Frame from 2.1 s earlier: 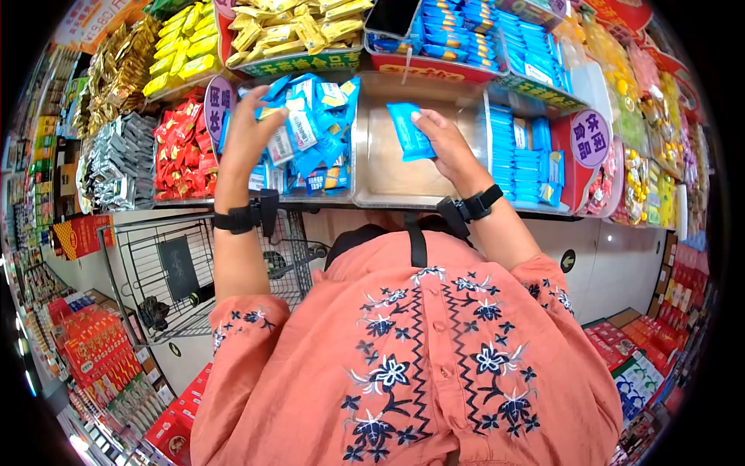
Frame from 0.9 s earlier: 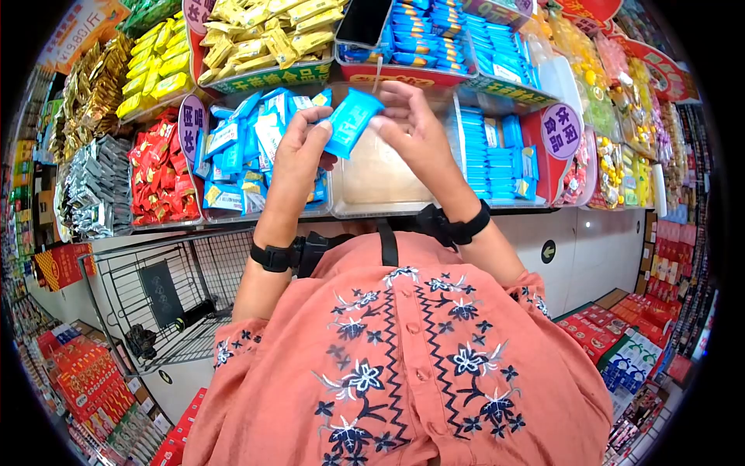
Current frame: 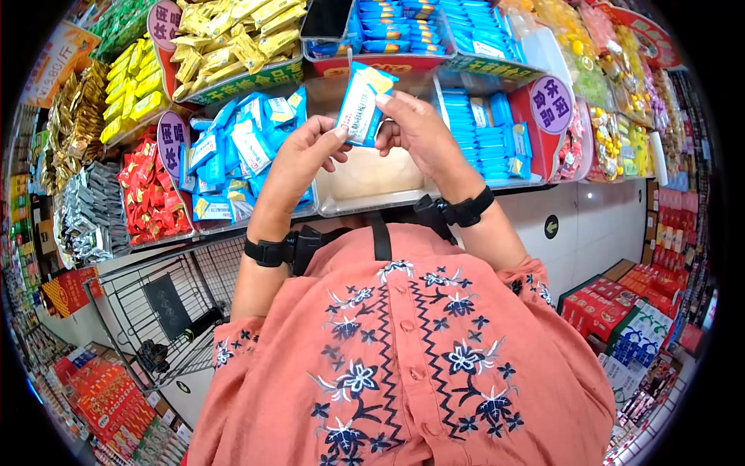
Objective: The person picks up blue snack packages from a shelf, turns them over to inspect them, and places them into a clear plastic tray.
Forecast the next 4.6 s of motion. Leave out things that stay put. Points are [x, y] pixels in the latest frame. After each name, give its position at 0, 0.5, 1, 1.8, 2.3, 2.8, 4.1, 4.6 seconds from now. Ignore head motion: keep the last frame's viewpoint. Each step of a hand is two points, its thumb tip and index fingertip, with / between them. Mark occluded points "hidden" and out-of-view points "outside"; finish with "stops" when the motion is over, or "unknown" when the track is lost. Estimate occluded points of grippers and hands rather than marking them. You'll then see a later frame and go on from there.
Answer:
blue snack package: [364, 105] [355, 107] [346, 108] [350, 110] [353, 124] [344, 104] [337, 104] [336, 103]
left hand: [342, 129]/[348, 133] [326, 115]/[329, 114] [315, 113]/[320, 110] [319, 113]/[323, 109] [329, 130]/[321, 119] [314, 146]/[306, 135] [313, 148]/[306, 138] [282, 150]/[277, 143]
right hand: [384, 99]/[371, 107] [388, 91]/[381, 96] [378, 99]/[373, 101] [376, 108]/[374, 103] [373, 125]/[378, 121] [359, 107]/[361, 100] [345, 104]/[348, 110] [343, 107]/[345, 113]

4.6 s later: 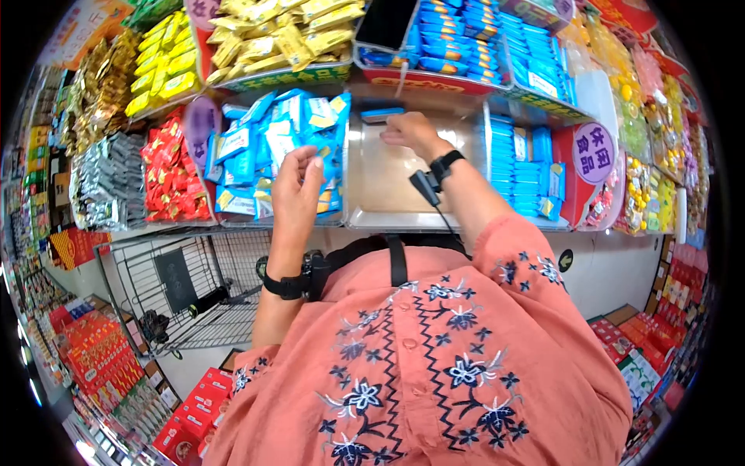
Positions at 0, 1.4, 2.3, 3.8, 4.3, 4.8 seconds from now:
blue snack package: [282, 142] [354, 172] [369, 143] [396, 156] [392, 127] [382, 122]
left hand: [319, 164]/[314, 153] [313, 142]/[324, 139] [343, 148]/[353, 141] [385, 157]/[381, 146] [380, 156]/[373, 136] [374, 157]/[367, 138]
right hand: [387, 119]/[387, 124] [365, 156]/[355, 153] [394, 141]/[387, 134] [415, 148]/[414, 145] [404, 128]/[405, 123] [395, 124]/[397, 119]

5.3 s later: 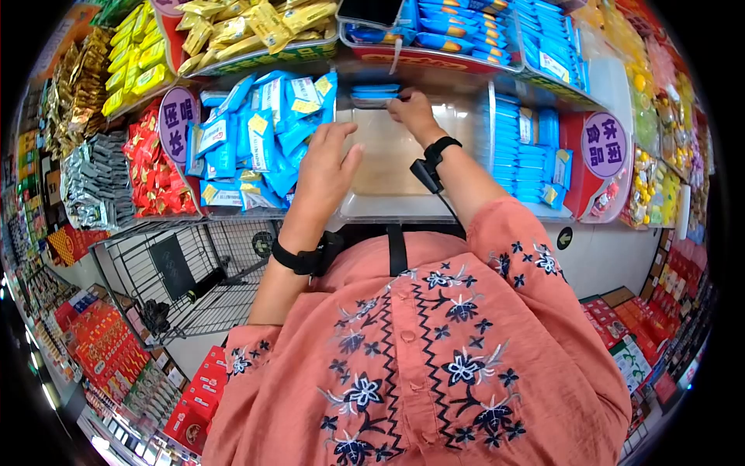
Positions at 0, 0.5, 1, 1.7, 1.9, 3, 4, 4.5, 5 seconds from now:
blue snack package: [258, 139] [258, 139] [245, 142] [309, 162] [314, 163] [334, 160] [351, 147] [356, 139] [356, 136]
left hand: [358, 147]/[353, 127] [272, 155]/[244, 145] [244, 159]/[228, 150] [256, 184]/[289, 165] [273, 187]/[307, 171] [322, 195]/[294, 144] [333, 181]/[314, 128] [336, 171]/[322, 121] [339, 169]/[325, 116]
right hand: [388, 100]/[396, 97] [408, 95]/[415, 95] [369, 130]/[369, 125] [339, 153]/[326, 132] [356, 160]/[337, 135] [379, 155]/[362, 124] [394, 144]/[378, 114] [395, 133]/[378, 111] [388, 129]/[377, 110]

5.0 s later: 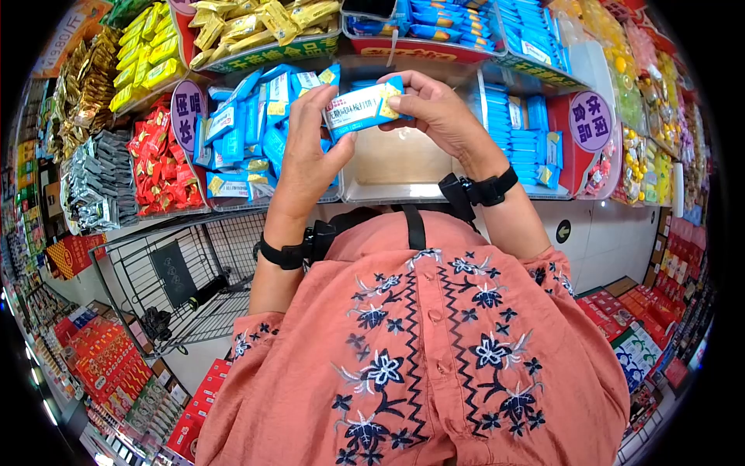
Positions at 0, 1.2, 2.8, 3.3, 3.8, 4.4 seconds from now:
blue snack package: [363, 107] [359, 133] [373, 150] [371, 143] [374, 131] [370, 121]
left hand: [349, 137]/[336, 88] [343, 161]/[323, 108] [355, 172]/[334, 115] [353, 167]/[334, 111] [352, 157]/[340, 106] [352, 149]/[339, 99]
right hand: [392, 97]/[381, 85] [390, 116]/[376, 96] unknown

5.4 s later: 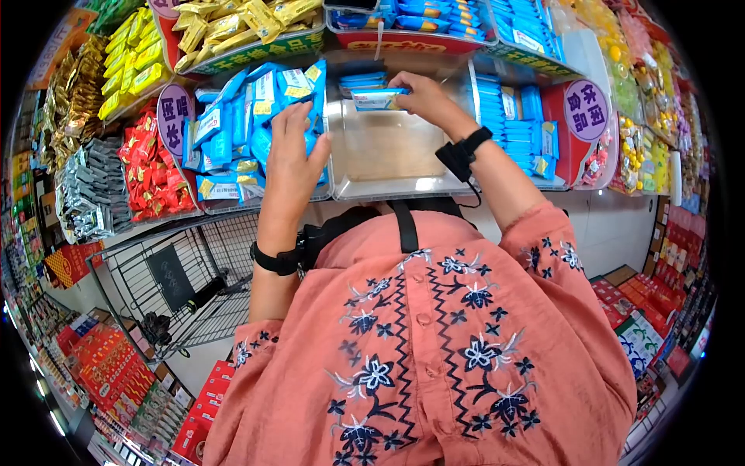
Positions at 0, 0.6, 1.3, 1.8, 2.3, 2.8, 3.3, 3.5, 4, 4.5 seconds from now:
blue snack package: [380, 100] [364, 94] stops
blue snack package: [264, 92] [264, 92] [264, 92] [264, 92] [264, 92] [265, 103] [336, 113] [364, 130] [421, 122] [425, 84]
left hand: [327, 136]/[312, 104] [314, 139]/[297, 111] [319, 140]/[304, 114] [280, 141]/[263, 125] [277, 103]/[244, 101] [271, 128]/[238, 114] [316, 128]/[291, 102] [347, 130]/[336, 101] [415, 130]/[417, 108] [417, 85]/[419, 76]
right hand: [396, 99]/[392, 90] [381, 96]/[380, 84] [382, 95]/[383, 82] [367, 115]/[368, 115] [309, 128]/[310, 125] [283, 120]/[280, 114] [342, 132]/[337, 121] [377, 144]/[369, 127] [434, 132]/[428, 118] [483, 130]/[482, 111]

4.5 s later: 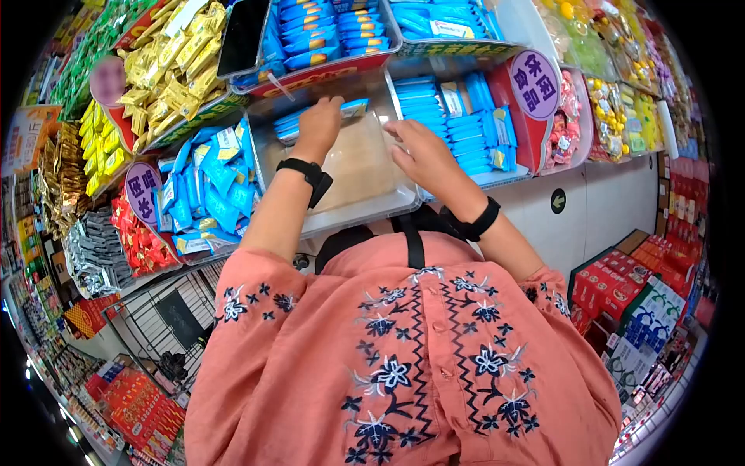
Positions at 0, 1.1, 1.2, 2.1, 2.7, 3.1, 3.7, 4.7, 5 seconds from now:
blue snack package: [227, 142] [227, 142] [227, 142] [227, 142] [227, 142] [227, 142] [227, 142] [219, 141] [213, 161]
left hand: [339, 113]/[340, 103] [343, 109]/[343, 98] [342, 106]/[342, 96] [361, 121]/[362, 103] [311, 144]/[303, 122] [209, 182]/[204, 170] [209, 213]/[194, 203] [212, 236]/[203, 227] [195, 226]/[208, 210]
right hand: [394, 148]/[389, 129] [399, 154]/[396, 143] [399, 154]/[397, 144] [485, 116]/[460, 107] [651, 126]/[614, 77] [303, 167]/[303, 164] [233, 181]/[240, 171] [230, 147]/[229, 143] [230, 169]/[225, 163]

